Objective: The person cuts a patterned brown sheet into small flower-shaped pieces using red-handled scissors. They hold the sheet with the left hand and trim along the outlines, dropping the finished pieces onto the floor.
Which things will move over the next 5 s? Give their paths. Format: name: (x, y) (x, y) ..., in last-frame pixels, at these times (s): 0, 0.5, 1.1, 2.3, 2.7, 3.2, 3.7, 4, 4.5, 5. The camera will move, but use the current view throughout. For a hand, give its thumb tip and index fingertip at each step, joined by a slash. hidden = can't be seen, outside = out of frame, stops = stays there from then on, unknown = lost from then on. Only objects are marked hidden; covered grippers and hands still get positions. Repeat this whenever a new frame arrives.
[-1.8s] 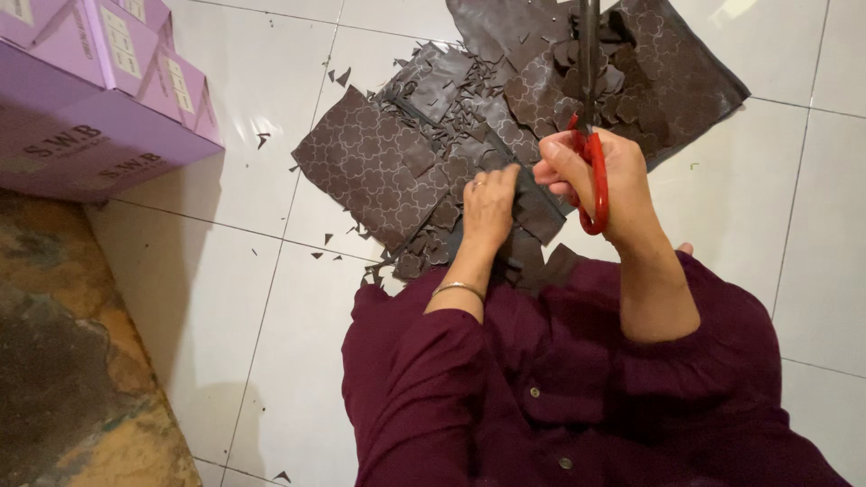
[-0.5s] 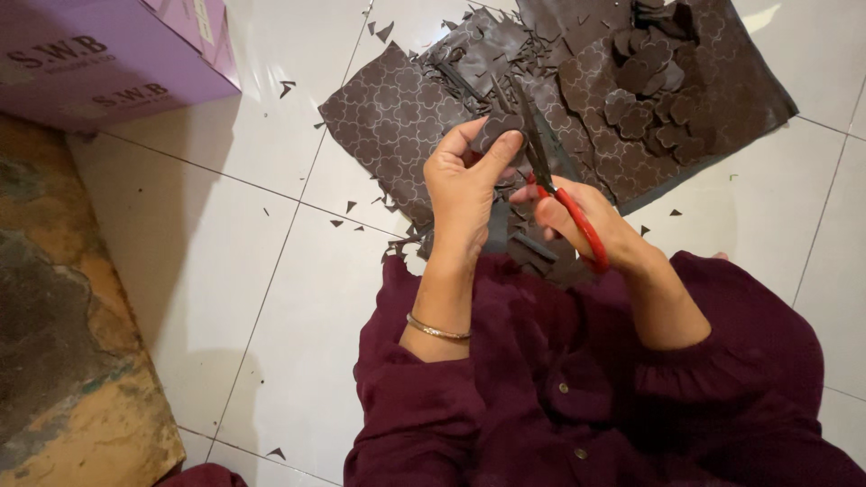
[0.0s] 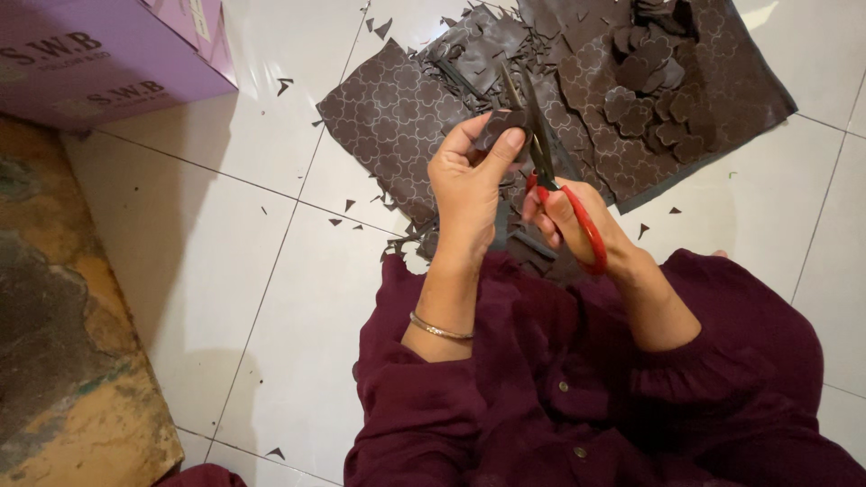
small brown flower piece: (505, 129) (496, 133) (513, 137) (497, 140) (504, 141) (499, 140) (493, 138) (487, 138) (507, 142) (514, 151)
left hand: (517, 133)/(507, 117) (510, 136)/(505, 120) (521, 153)/(515, 127) (507, 151)/(495, 113) (514, 155)/(495, 109) (512, 152)/(494, 109) (500, 154)/(482, 116) (492, 150)/(476, 128) (507, 156)/(505, 149) (512, 163)/(512, 153)
right hand: (555, 190)/(532, 216) (560, 187)/(535, 205) (551, 208)/(533, 198) (549, 212)/(524, 197) (551, 210)/(523, 202) (559, 199)/(544, 222) (564, 205)/(544, 229) (556, 205)/(552, 236) (551, 210)/(525, 202) (562, 217)/(530, 212)

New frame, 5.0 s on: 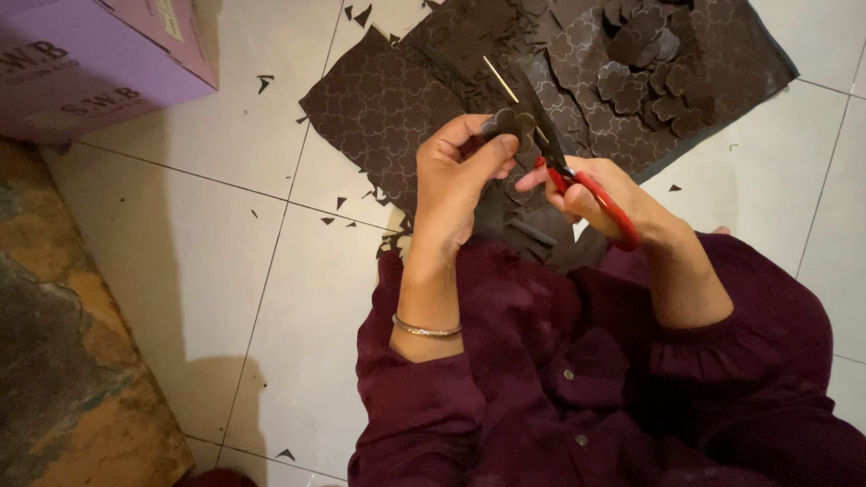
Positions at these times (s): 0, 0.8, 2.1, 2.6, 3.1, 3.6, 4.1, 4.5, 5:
red-handled scissors: (556, 158) (558, 166) (547, 160) (578, 127) (593, 112) (570, 131) (542, 154) (543, 159) (541, 163)
small brown flower piece: (511, 126) (494, 125) (496, 115) (518, 128) (548, 141) (510, 126) (496, 123) stops
left hand: (510, 139)/(509, 128) (489, 126)/(492, 126) (502, 119)/(500, 115) (509, 130)/(517, 115) (535, 149)/(535, 128) (508, 125)/(507, 111) (502, 123)/(486, 96) (499, 125)/(477, 97) (499, 123)/(477, 95)
right hand: (567, 195)/(531, 191) (581, 193)/(551, 215) (581, 180)/(544, 218) (571, 150)/(543, 155) (563, 147)/(572, 167) (558, 155)/(541, 158) (541, 195)/(527, 184) (547, 192)/(532, 201) (554, 191)/(546, 210)

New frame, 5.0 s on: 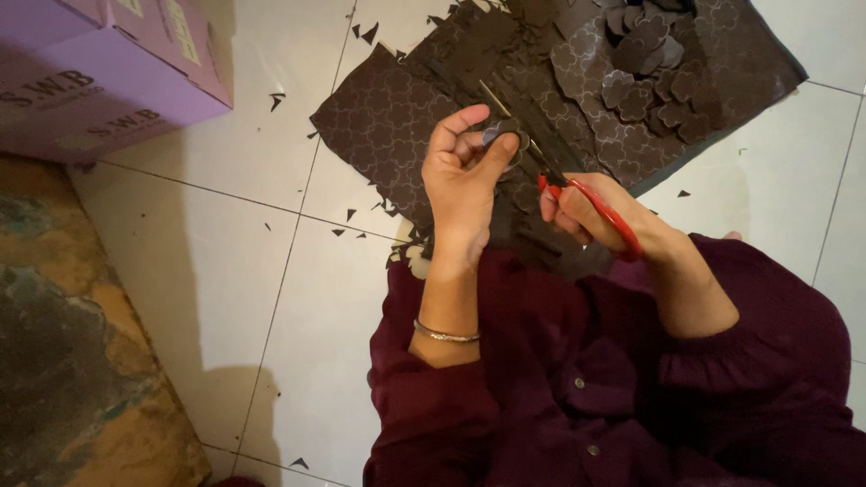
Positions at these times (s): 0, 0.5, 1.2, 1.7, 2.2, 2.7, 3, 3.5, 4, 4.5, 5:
red-handled scissors: (552, 174) (549, 170) (550, 169) (550, 168) (553, 165) (592, 130) (579, 133) (724, 95) (783, 63) outside (766, 145)
small brown flower piece: (503, 141) (504, 141) (506, 138) (507, 138) (509, 133) (545, 162) (542, 171) hidden hidden hidden hidden
left hand: (509, 137)/(487, 110) (510, 139)/(487, 113) (512, 136)/(489, 111) (510, 137)/(494, 116) (511, 137)/(499, 119) (541, 165)/(542, 149) (543, 178)/(548, 160) (510, 201)/(507, 188) (513, 187)/(502, 172) (504, 186)/(506, 144) (509, 190)/(503, 163)
right hand: (566, 203)/(558, 222) (560, 197)/(540, 209) (554, 193)/(550, 217) (554, 203)/(558, 221) (556, 192)/(542, 205) (562, 162)/(568, 161) (558, 176)/(560, 172) (689, 87)/(682, 91) (723, 91)/(703, 87) (834, 86)/(816, 93) (749, 138)/(751, 132)

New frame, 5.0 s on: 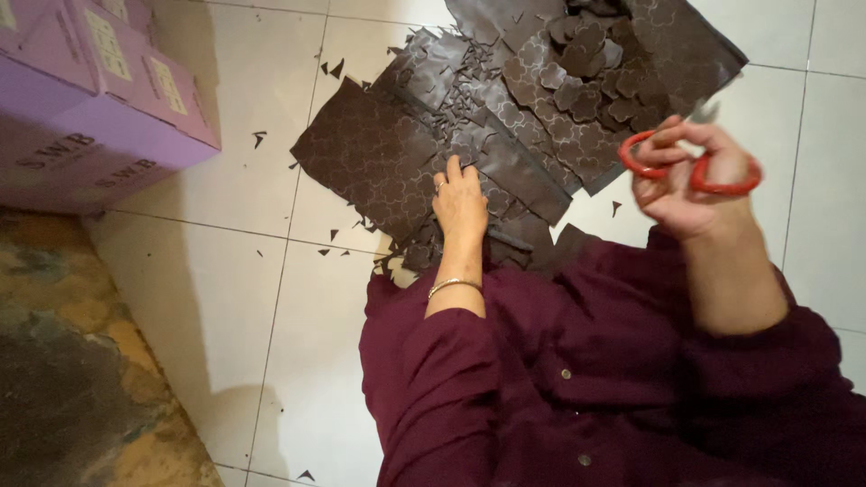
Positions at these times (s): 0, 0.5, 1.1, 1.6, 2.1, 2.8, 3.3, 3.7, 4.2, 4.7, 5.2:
red-handled scissors: (698, 133) (637, 117) (594, 115) (606, 113) (599, 117) (510, 179) (511, 176) (512, 179) (513, 181) (524, 172) (521, 177)
small brown flower piece: (463, 164) (487, 163) (510, 147) (525, 154) (510, 154) (458, 138) (463, 138) (462, 137) (461, 139) (473, 142) (473, 140)
left hand: (481, 198)/(472, 173) (482, 142)/(487, 140) (480, 142)/(501, 120) (512, 172)/(526, 156) (514, 155)/(511, 145) (466, 140)/(455, 139) (473, 140)/(462, 144) (469, 140)/(459, 141) (469, 143)/(460, 143) (476, 147)/(475, 145) (481, 149)/(480, 148)
right hand: (683, 128)/(683, 122) (601, 126)/(590, 126) (546, 156)/(537, 151) (551, 165)/(548, 147) (542, 167)/(544, 152) (501, 213)/(495, 193) (510, 204)/(500, 204) (526, 200)/(511, 213) (521, 195)/(516, 223) (535, 205)/(503, 192) (533, 212)/(505, 202)

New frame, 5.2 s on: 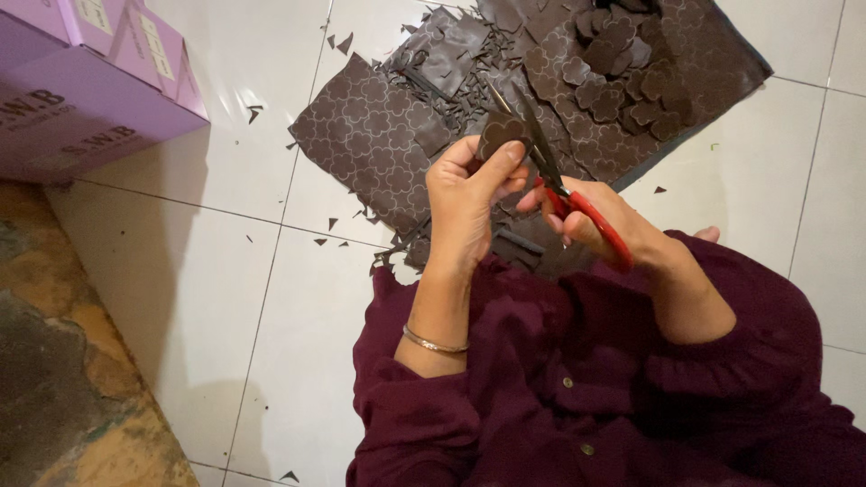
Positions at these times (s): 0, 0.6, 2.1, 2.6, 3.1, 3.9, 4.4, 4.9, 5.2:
red-handled scissors: (553, 181) (550, 184) (558, 181) (555, 187) (554, 185) (552, 188) (561, 191) (590, 141) (605, 134)
small brown flower piece: (503, 137) (499, 139) (502, 147) (499, 151) (498, 149) (499, 150) (494, 159) (537, 155) (543, 167)
left hand: (512, 147)/(510, 146) (508, 148)/(506, 147) (512, 154)/(509, 158) (511, 159)/(507, 168) (514, 150)/(509, 162) (514, 153)/(510, 161) (510, 163)/(507, 170) (542, 160)/(536, 146) (545, 171)/(540, 172)
right hand: (571, 223)/(529, 207) (580, 220)/(541, 227) (578, 226)/(533, 204) (578, 227)/(538, 221) (584, 215)/(542, 229) (598, 217)/(549, 237) (606, 223)/(567, 241) (555, 184)/(558, 175) (568, 168)/(564, 172)

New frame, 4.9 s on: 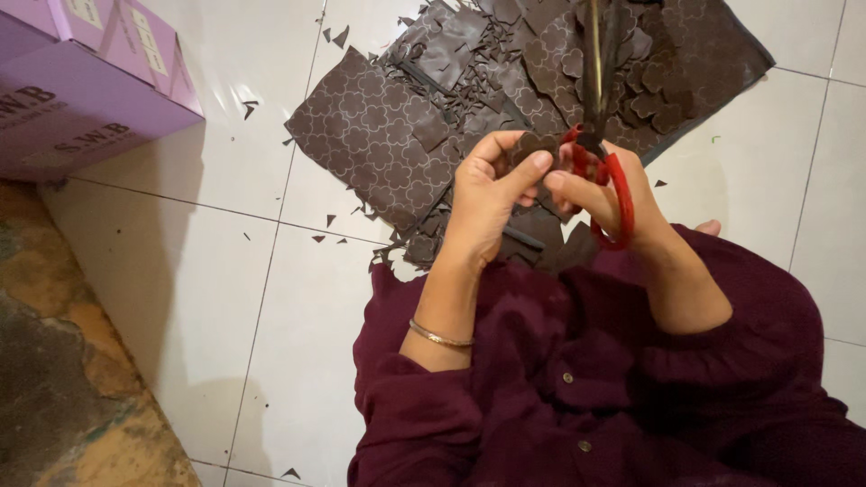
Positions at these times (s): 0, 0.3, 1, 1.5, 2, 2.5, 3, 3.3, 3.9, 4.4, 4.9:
red-handled scissors: (591, 135) (606, 129) (592, 132) (534, 177) (538, 177) (540, 178) (543, 178) (547, 178) (553, 179) (557, 167) (545, 176)
small brown flower piece: (537, 150) (543, 163) (505, 144) (486, 134) (492, 136) (493, 135) (490, 135) (489, 136) (484, 137) (483, 137) (494, 131)
left hand: (542, 155)/(536, 141) (545, 166)/(541, 167) (515, 148)/(506, 138) (497, 139)/(483, 133) (504, 142)/(492, 136) (503, 141)/(489, 127) (503, 140)/(493, 124) (500, 143)/(493, 125) (495, 145)/(490, 129) (497, 151)/(499, 129) (503, 147)/(497, 127)
right hand: (556, 179)/(559, 170) (568, 163)/(565, 167) (579, 162)/(544, 152) (540, 213)/(512, 199) (547, 209)/(521, 207) (560, 203)/(532, 220) (559, 199)/(537, 224) (564, 204)/(544, 224) (576, 207)/(563, 227) (558, 203)/(538, 196) (553, 208)/(529, 207)

